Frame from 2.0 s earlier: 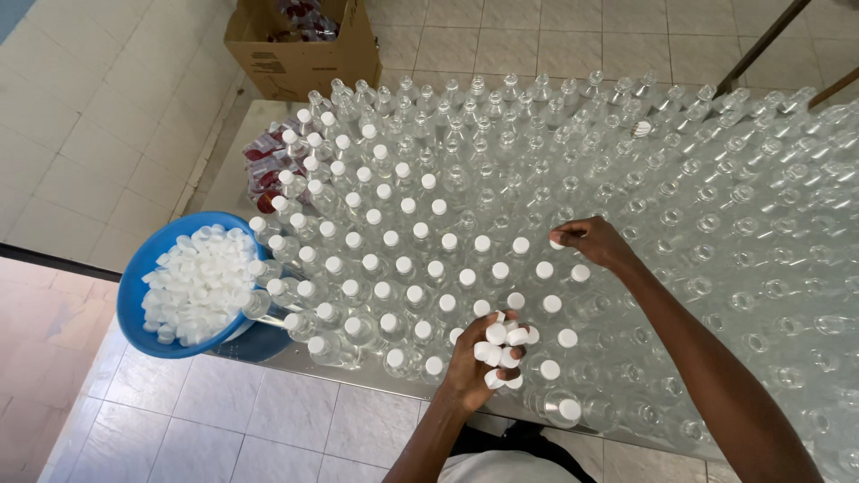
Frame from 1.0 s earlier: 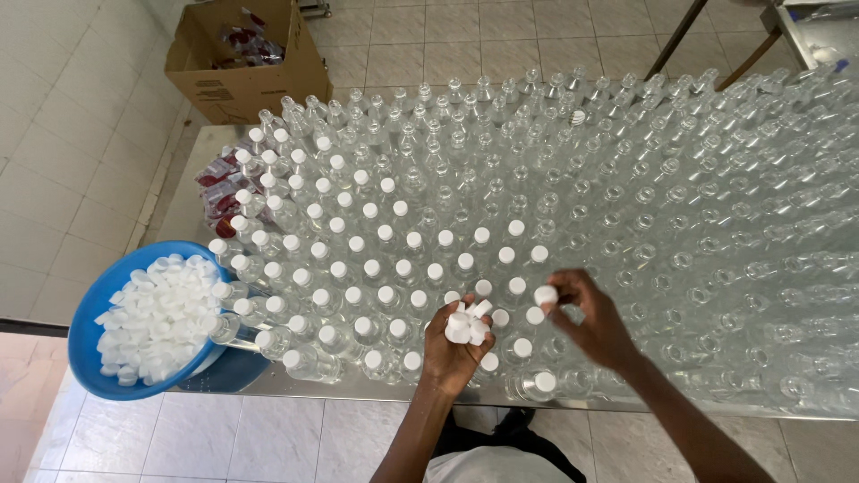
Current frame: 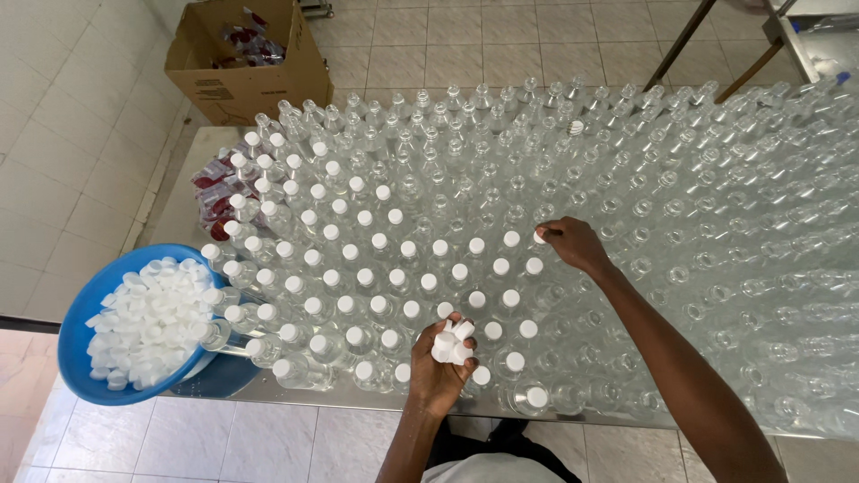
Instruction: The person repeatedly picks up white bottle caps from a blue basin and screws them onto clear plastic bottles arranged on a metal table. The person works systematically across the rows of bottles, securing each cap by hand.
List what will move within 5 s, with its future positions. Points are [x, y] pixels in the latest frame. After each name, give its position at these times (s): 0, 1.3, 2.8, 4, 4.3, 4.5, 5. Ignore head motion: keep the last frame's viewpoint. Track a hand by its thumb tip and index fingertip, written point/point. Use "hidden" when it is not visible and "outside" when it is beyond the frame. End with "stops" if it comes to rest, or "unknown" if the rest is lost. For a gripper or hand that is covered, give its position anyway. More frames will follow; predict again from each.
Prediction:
handful of white caps: [454, 343] [457, 342] [483, 346] [512, 375] [495, 360] [478, 354] [482, 354]
white bottle cap: [541, 236] [540, 237] [571, 250] stops
left hand: [445, 322]/[455, 318] [453, 320]/[464, 318] [478, 318]/[489, 324] [521, 333]/[535, 358] [499, 334]/[511, 328] [479, 329]/[492, 320] [481, 321]/[497, 321]
right hand: [540, 230]/[536, 233] [541, 231]/[539, 233] [577, 241]/[568, 247] [523, 343]/[512, 339] [557, 294]/[556, 280] [553, 301]/[552, 287] [547, 288]/[543, 289]

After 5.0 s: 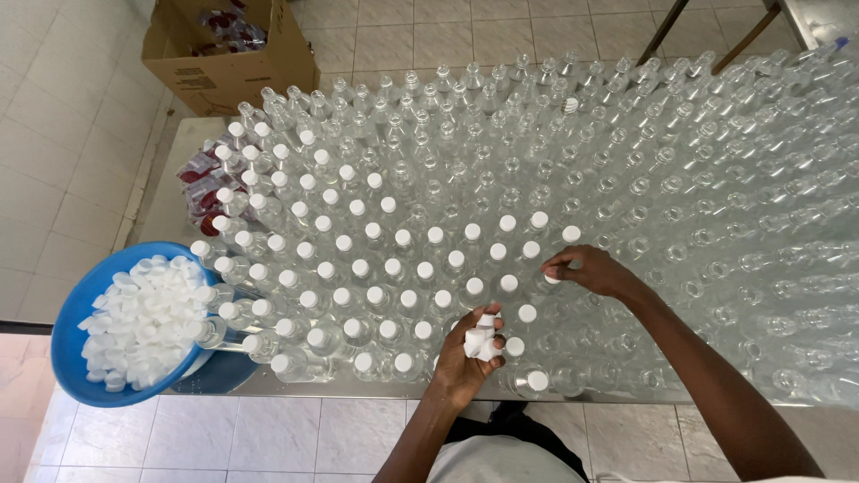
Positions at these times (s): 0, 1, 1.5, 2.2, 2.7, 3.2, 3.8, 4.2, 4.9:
handful of white caps: [482, 341] [520, 363] [500, 346] [531, 361] [527, 371] [504, 397] [570, 417] [540, 395] [525, 402]
white bottle cap: hidden [547, 330] [611, 279] [583, 265] stops
white bottle cap: hidden hidden hidden hidden hidden hidden [573, 394] [574, 301] [561, 303]
left hand: [480, 308]/[496, 308] [529, 319]/[546, 325] [478, 308]/[505, 328] [504, 322]/[526, 353] [504, 327]/[521, 360] [490, 346]/[498, 386] [567, 355]/[592, 379] [514, 356]/[534, 376] [513, 364]/[522, 379]
right hand: [545, 272]/[541, 272] [545, 330]/[539, 326] [611, 280]/[602, 270] [585, 273]/[576, 257] [583, 259]/[577, 261] [581, 257]/[576, 258] [572, 381]/[560, 372] [577, 309]/[561, 285] [553, 303]/[544, 300]

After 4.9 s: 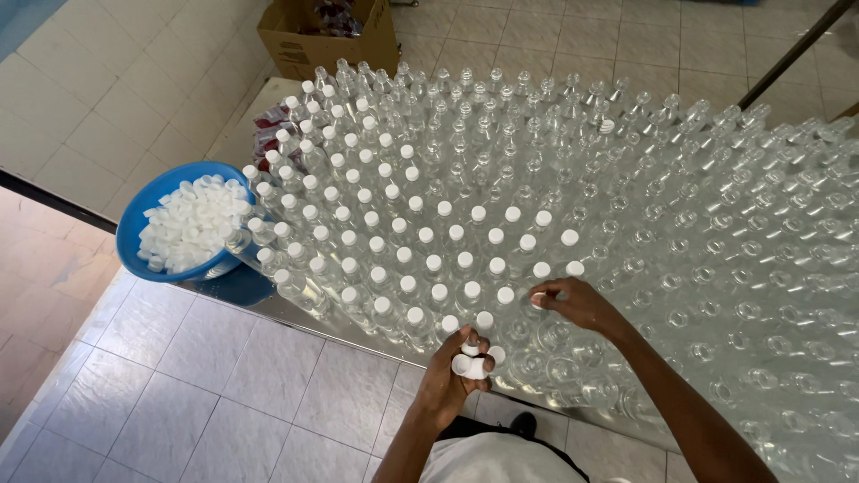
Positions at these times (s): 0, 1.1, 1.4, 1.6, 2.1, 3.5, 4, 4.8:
handful of white caps: [470, 362] [508, 367] [461, 373] [467, 376] hidden hidden hidden hidden
left hand: [469, 326]/[473, 343] [527, 340]/[532, 340] [466, 337]/[483, 340] [466, 334]/[490, 344] [519, 334]/[501, 324] [521, 334]/[520, 317] [498, 326]/[536, 334] [530, 376]/[525, 352]
right hand: [533, 299]/[528, 297] [571, 303]/[570, 290] [573, 301]/[572, 292] [571, 301]/[569, 295] [582, 304]/[574, 296] [520, 325]/[519, 317] [512, 377]/[507, 357] [528, 356]/[527, 356]

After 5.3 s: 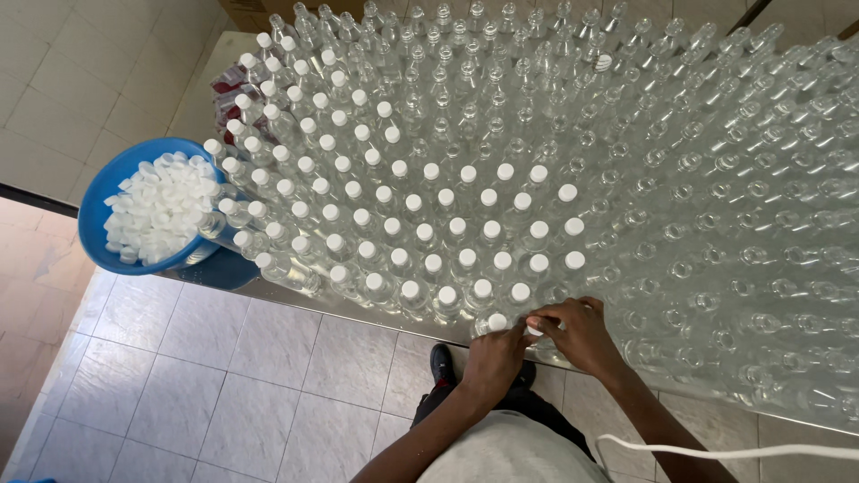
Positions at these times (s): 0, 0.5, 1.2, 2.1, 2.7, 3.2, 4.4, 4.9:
left hand: [531, 338]/[527, 318] [518, 327]/[524, 302] [539, 313]/[546, 303] [548, 304]/[555, 292] [584, 330]/[573, 276] [525, 312]/[522, 279] [323, 311]/[333, 300] [176, 238]/[152, 227]
right hand: [530, 319]/[527, 323] [536, 339]/[529, 313] [550, 306]/[556, 289] [555, 295]/[552, 289] [559, 349]/[560, 322] [601, 279]/[604, 266] [629, 269]/[643, 252] unknown

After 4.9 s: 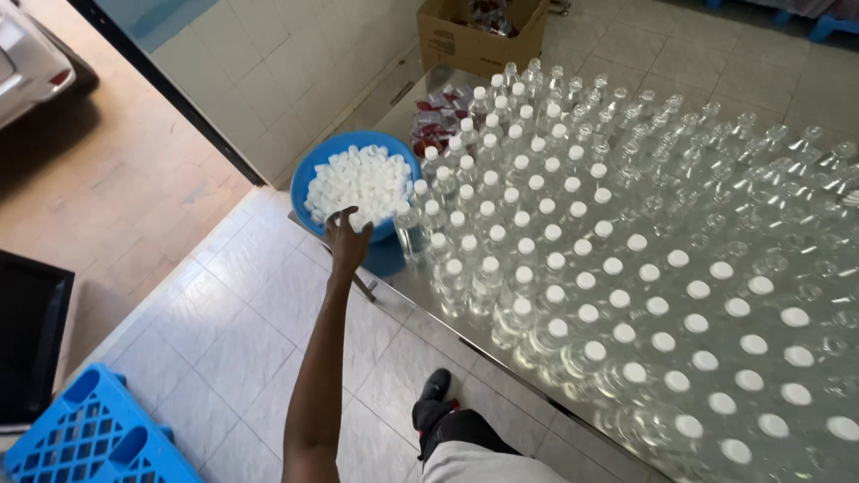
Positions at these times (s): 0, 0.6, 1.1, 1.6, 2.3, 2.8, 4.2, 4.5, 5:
blue basin of white caps: [356, 186] [356, 186] [356, 186] [356, 186] [356, 186] [356, 186] [452, 221] [612, 275] [627, 272]
handful of white caps: hidden hidden [343, 173] [354, 179] [346, 188] [321, 185] [451, 243] [593, 294] [721, 348]
left hand: [371, 224]/[356, 208] [391, 215]/[387, 192] [344, 155]/[342, 159] [357, 163]/[356, 161] [346, 170]/[352, 170] [318, 164]/[329, 166] [448, 210]/[465, 214] [603, 262]/[605, 265] [733, 312]/[736, 319]

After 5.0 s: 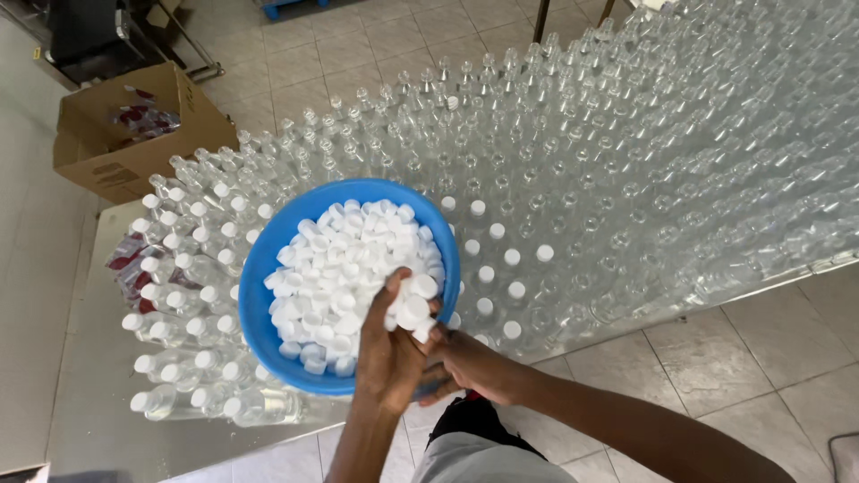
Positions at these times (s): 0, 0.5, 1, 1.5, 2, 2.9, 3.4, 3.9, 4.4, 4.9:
handful of white caps: [413, 305] [550, 282] [577, 285] [550, 331] [522, 314] [537, 291] [514, 309] [516, 302] [538, 299] [572, 312]
white bottle cap: hidden hidden [579, 259] [501, 213] [503, 215] [507, 209] stops
white bottle cap: hidden hidden hidden hidden hidden [543, 260] [498, 184] [501, 188] [507, 184] [507, 184]
left hand: [395, 278]/[408, 275] [543, 253]/[548, 259] [565, 256]/[566, 257] [541, 304]/[541, 307] [514, 286]/[514, 290] [523, 264]/[527, 265] [499, 287]/[501, 288] [502, 280]/[505, 280] [523, 274]/[529, 272] [561, 285]/[573, 287]
right hand: [422, 329]/[400, 333] [581, 274]/[561, 244] [596, 256]/[574, 256] [503, 218]/[497, 211] [503, 210]/[496, 212] [549, 270]/[534, 262] [494, 194]/[490, 186] [495, 186]/[493, 188] [503, 199]/[492, 187] [572, 283]/[550, 283]

